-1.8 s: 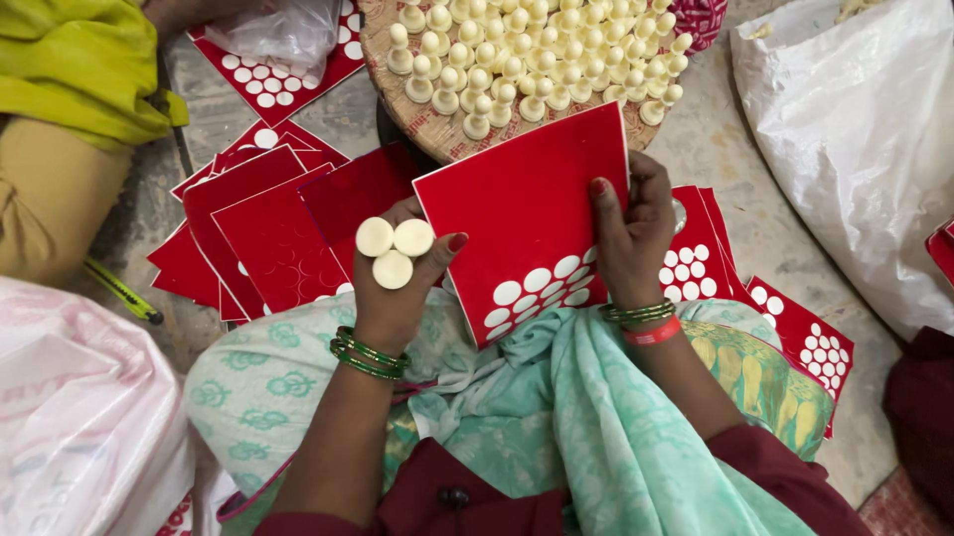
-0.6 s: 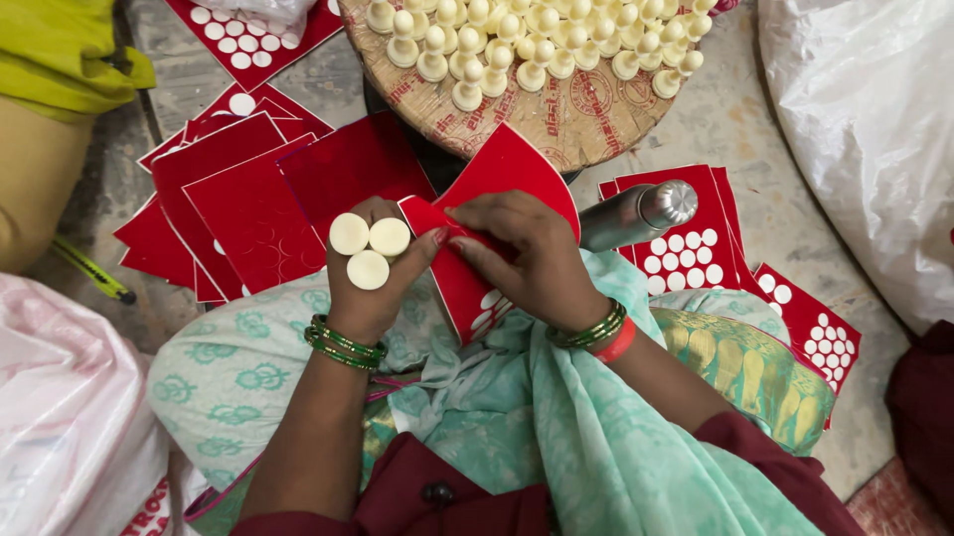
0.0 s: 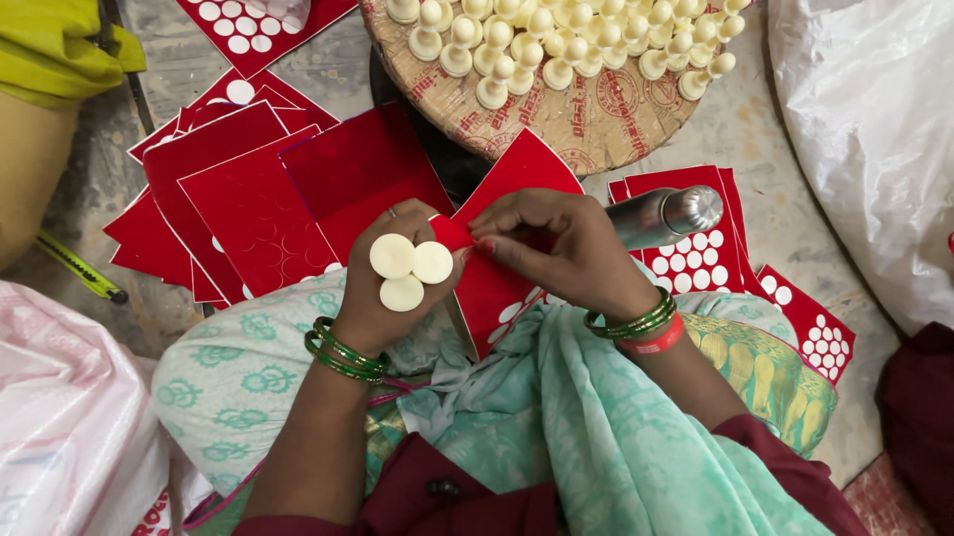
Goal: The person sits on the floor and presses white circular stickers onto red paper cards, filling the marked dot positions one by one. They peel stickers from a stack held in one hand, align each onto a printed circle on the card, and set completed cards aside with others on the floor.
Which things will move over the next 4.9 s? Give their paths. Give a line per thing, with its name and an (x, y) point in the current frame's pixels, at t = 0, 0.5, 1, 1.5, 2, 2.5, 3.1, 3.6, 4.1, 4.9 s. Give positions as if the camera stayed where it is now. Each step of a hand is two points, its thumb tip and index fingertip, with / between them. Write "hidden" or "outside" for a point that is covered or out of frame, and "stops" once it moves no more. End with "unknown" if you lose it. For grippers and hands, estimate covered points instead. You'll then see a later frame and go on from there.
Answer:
red sticker sheet: (507, 238) (515, 251) (517, 217) (520, 214) (516, 211) (534, 223) (523, 231) (503, 195) (504, 233) (510, 229)
bunch of three cream chess pawns: (408, 270) (408, 281) (412, 263) (417, 268) (411, 264) (428, 283) (365, 253) (372, 246) (401, 276) (413, 273)
round red sticker: hidden hidden (447, 255) (440, 255) (432, 255) (454, 278) (395, 247) (401, 241) (429, 273) (439, 271)
left hand: (468, 258)/(435, 243) (474, 272)/(435, 262) (463, 265)/(428, 247) (461, 269)/(445, 242) (455, 266)/(433, 245) (473, 269)/(443, 259) (440, 245)/(407, 246) (438, 245)/(400, 247) (457, 270)/(434, 258) (455, 277)/(438, 249)
right hand: (494, 246)/(488, 236) (498, 254)/(493, 250) (465, 263)/(475, 263) (452, 270)/(456, 274) (460, 285)/(441, 270) (473, 252)/(477, 240) (576, 150)/(595, 113) (478, 243)/(489, 198) (477, 278)/(472, 250) (491, 257)/(487, 242)

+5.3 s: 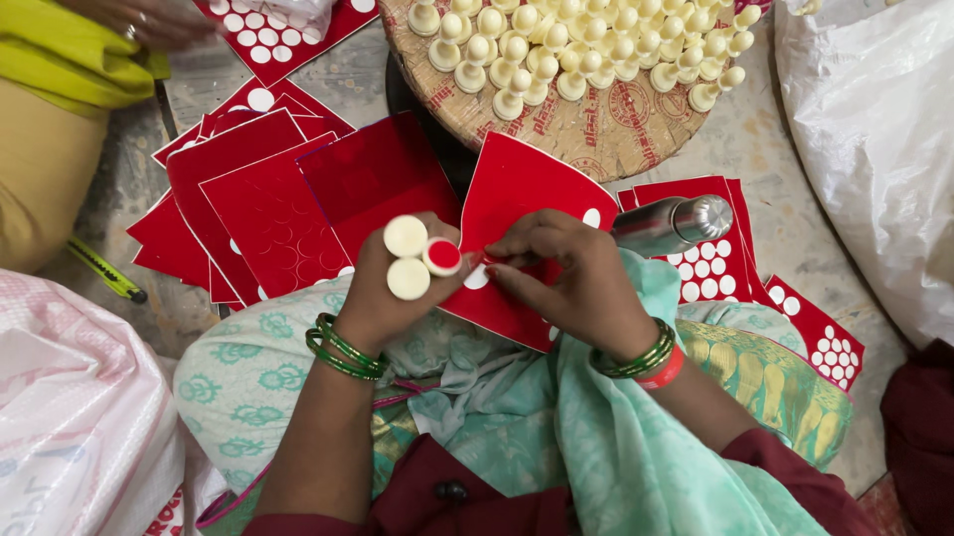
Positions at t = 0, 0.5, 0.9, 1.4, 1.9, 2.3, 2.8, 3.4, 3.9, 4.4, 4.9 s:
red sticker sheet: (525, 238) (502, 252) (496, 252) (498, 255) (505, 254) (508, 265) (517, 245) (515, 242) (522, 251) (514, 261) (493, 248)
bunch of three cream chess pawns: (419, 258) (394, 268) (425, 284) (413, 270) (432, 281) (434, 274) (445, 272) (442, 272) (444, 280) (414, 293) (391, 258)
round red sticker: (443, 255) (423, 269) (452, 280) (440, 270) (457, 279) (457, 271) (465, 273) (461, 271) (466, 279) (441, 297) (418, 255)
round red sticker: hidden hidden hidden hidden hidden (521, 242) (429, 296) (431, 293) (428, 303) (397, 313) (383, 281)
left hand: (471, 267)/(451, 253) (460, 286)/(420, 279) (472, 289)/(458, 270) (469, 285)/(450, 274) (471, 291)/(454, 269) (472, 289)/(458, 263) (472, 286)/(464, 260) (465, 288)/(461, 264) (474, 299)/(467, 265) (476, 306)/(433, 298) (453, 258)/(423, 262)
right hand: (497, 274)/(497, 252) (488, 305)/(488, 268) (491, 297)/(486, 270) (496, 292)/(489, 264) (501, 284)/(493, 269) (530, 254)/(536, 248) (447, 304)/(435, 324) (441, 312)/(434, 313) (453, 383)/(441, 316) (535, 214)/(554, 153) (518, 202)/(546, 152)

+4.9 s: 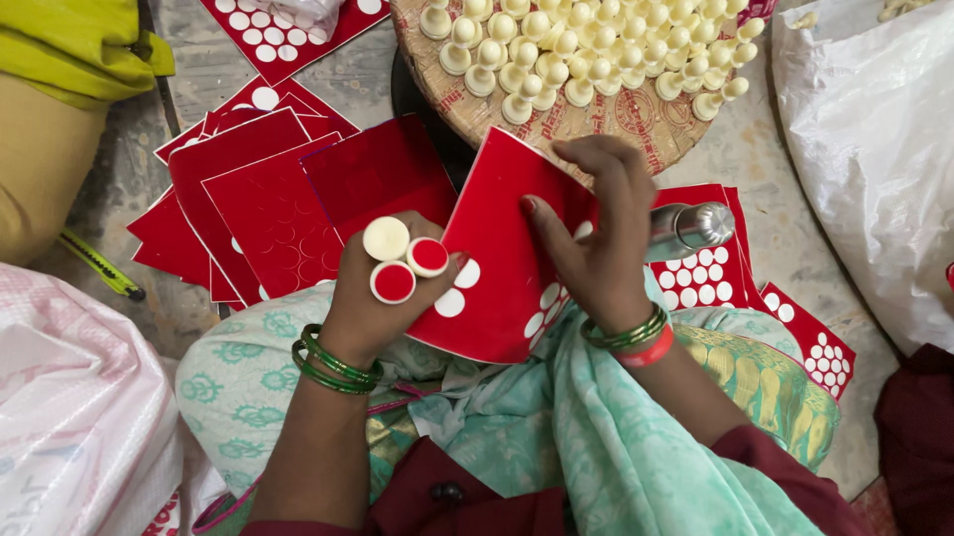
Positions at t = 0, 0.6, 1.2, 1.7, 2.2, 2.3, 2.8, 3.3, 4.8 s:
red sticker sheet: (504, 250) (497, 299) (494, 306) (494, 305) (502, 294) (493, 276) (484, 253) (493, 257) (484, 256)
bunch of three cream chess pawns: (402, 259) (432, 283) (429, 298) (427, 298) (401, 305) (386, 289) (359, 257) (363, 271) (387, 265)
round red sticker: (429, 256) (457, 279) (456, 299) (455, 301) (430, 315) (416, 293) (386, 255) (391, 276) (415, 266)
round red sticker: (394, 281) (423, 307) (414, 317) (413, 316) (383, 322) (369, 310) (350, 278) (348, 291) (377, 285)
left hand: (463, 259)/(434, 263) (484, 284)/(456, 273) (489, 297)/(452, 291) (490, 302)/(448, 294) (477, 323)/(423, 308) (462, 311)/(416, 303) (416, 273)/(394, 264) (415, 301)/(407, 274) (435, 287)/(421, 269)
right hand: (529, 205)/(559, 156) (491, 298)/(486, 261) (513, 286)/(498, 271) (513, 282)/(499, 274) (504, 241)/(500, 179) (507, 231)/(508, 178) (468, 240)/(482, 181) (445, 315)/(446, 268) (456, 298)/(447, 277)

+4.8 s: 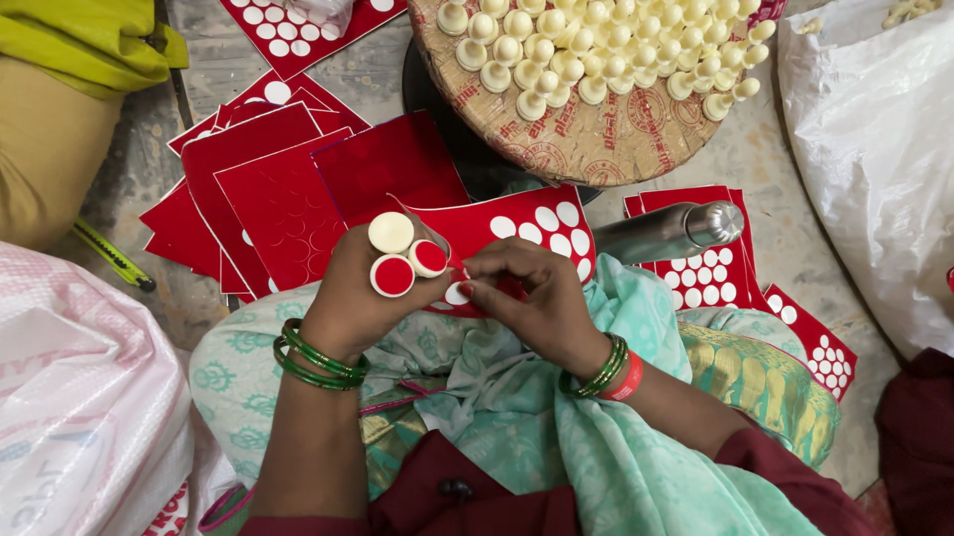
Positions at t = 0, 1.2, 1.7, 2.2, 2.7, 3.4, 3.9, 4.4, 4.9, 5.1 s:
red sticker sheet: (499, 249) (494, 236) (486, 210) (475, 276) (472, 315) stops
bunch of three cream chess pawns: (404, 256) (333, 249) (433, 279) (385, 242) (384, 251) (396, 242) (402, 245) (428, 255) (444, 254) (445, 252)
round red sticker: (431, 258) (365, 247) (452, 254) (410, 228) (412, 243) (422, 235) (428, 237) (451, 245) hidden hidden
round red sticker: (394, 275) (322, 272) (438, 301) (385, 267) (381, 277) (391, 267) (400, 269) (424, 277) (444, 273) (446, 272)
round red sticker: hidden hidden hidden hidden hidden hidden hidden (474, 223) (451, 233) (445, 233)
left hand: (450, 279)/(437, 261) (419, 268)/(380, 258) (468, 223)/(411, 247) (442, 226)/(410, 229) (451, 242)/(412, 235) (461, 242)/(443, 236) (463, 241)/(440, 242) (473, 254)/(447, 245) (466, 249)/(447, 226) (466, 249)/(446, 227)
right hand: (470, 291)/(462, 270) (499, 182)/(510, 176) (537, 136)/(539, 135) (513, 165)/(545, 125) (478, 246)/(467, 198) (486, 249)/(477, 211) (487, 257)/(478, 228) (500, 231)/(494, 220) (467, 241)/(475, 245) (451, 253)/(454, 250)

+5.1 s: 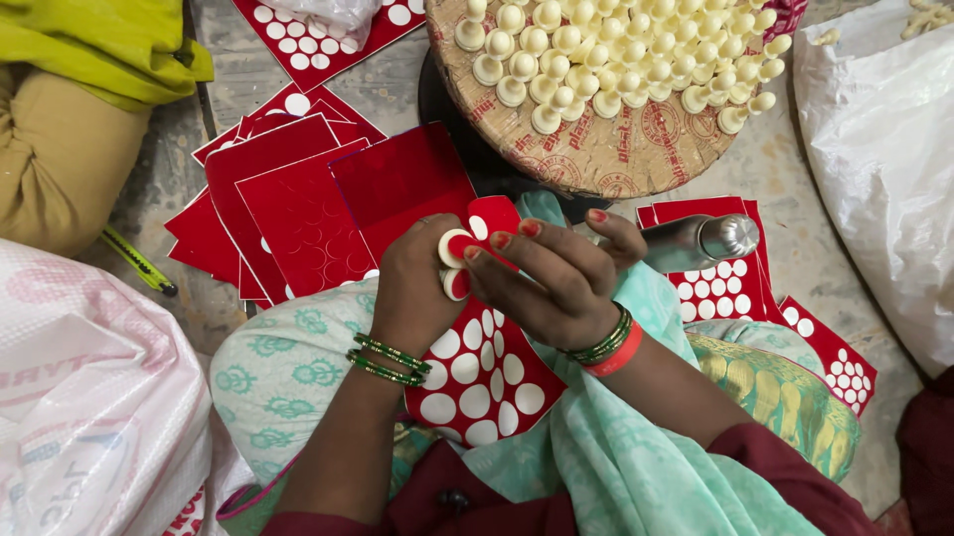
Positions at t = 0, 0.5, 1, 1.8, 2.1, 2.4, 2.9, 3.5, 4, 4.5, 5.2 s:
red sticker sheet: (486, 328) (486, 329) (489, 325) (492, 327) (498, 313) (498, 299) (490, 304) (488, 298) (483, 293) (489, 306) (496, 301)
bunch of three cream chess pawns: (461, 264) (462, 265) (470, 269) (465, 276) (427, 273) (243, 262) hidden hidden hidden hidden hidden
pair of cream chess pawns: (562, 104) (562, 104) (562, 104) (562, 104) (562, 104) (562, 104) (562, 104) (562, 104) (590, 136) (435, 234) (407, 234)
round red sticker: hidden hidden hidden hidden (453, 264) (263, 233) hidden hidden hidden hidden hidden
round red sticker: (461, 283) (460, 286) (467, 290) (464, 296) (424, 296) (259, 288) hidden hidden hidden hidden hidden
round red sticker: (462, 247) (460, 247) (462, 257) (457, 264) (406, 259) (202, 262) hidden hidden hidden hidden hidden
left hand: (481, 260)/(461, 239) (482, 260)/(461, 244) (485, 263)/(471, 239) (489, 285)/(480, 245) (476, 254)/(455, 245) (275, 198)/(254, 182) (73, 261)/(81, 204) (483, 256)/(471, 176) (464, 252)/(461, 209) (490, 242)/(484, 188) (450, 235)/(449, 200)
right hand: (467, 266)/(472, 264) (465, 273)/(469, 266) (488, 269)/(473, 234) (482, 295)/(469, 238) (538, 240)/(553, 209) (556, 235)/(553, 229) (546, 241)/(543, 237) (568, 140)/(598, 86) (591, 145)/(593, 128) (480, 234)/(465, 222) (523, 206)/(547, 161)

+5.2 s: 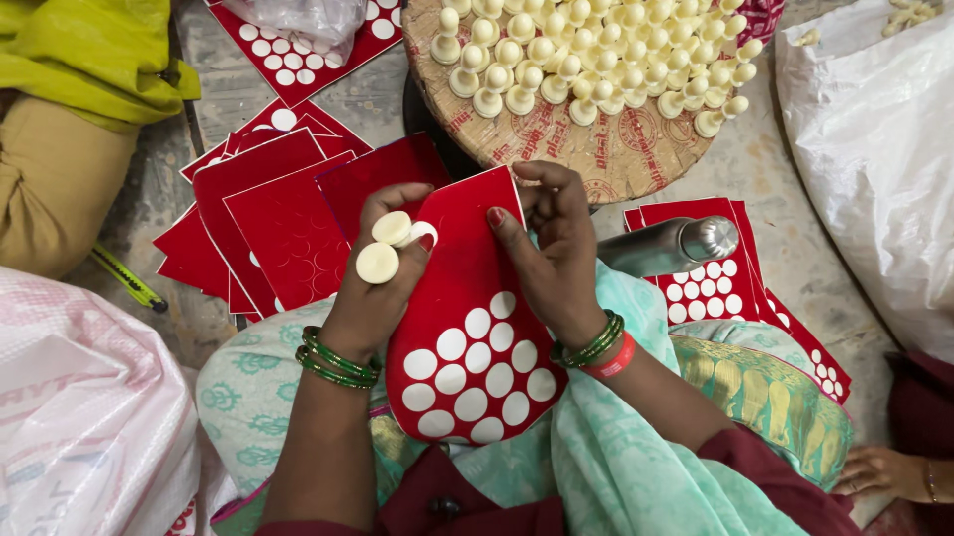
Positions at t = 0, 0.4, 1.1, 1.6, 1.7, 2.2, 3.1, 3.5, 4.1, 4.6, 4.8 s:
red sticker sheet: (474, 310) (470, 311) (472, 328) (471, 330) (470, 326) (473, 324) (474, 325) (475, 324) (473, 307) (485, 303) (485, 306)
pair of cream chess pawns: (385, 246) (409, 247) (426, 264) (440, 273) (435, 271) (441, 272) (443, 275) (442, 276) (390, 258) (93, 298) hidden
round red sticker: hidden hidden hidden (482, 239) (496, 220) (447, 249) (450, 256) (449, 256) (400, 238) hidden hidden
left hand: (427, 246)/(426, 212) (440, 252)/(435, 238) (454, 261)/(443, 228) (460, 271)/(456, 229) (459, 268)/(454, 237) (453, 283)/(459, 233) (453, 285)/(455, 228) (449, 286)/(458, 232) (434, 250)/(432, 236) (28, 276)/(68, 204) unknown
right hand: (496, 215)/(518, 171) (483, 230)/(488, 203) (474, 263)/(462, 234) (498, 241)/(491, 225) (516, 218)/(507, 212) (460, 259)/(467, 257) (467, 275)/(460, 262) (487, 280)/(457, 257) (497, 271)/(516, 206) (528, 240)/(523, 221) (525, 245)/(520, 229)

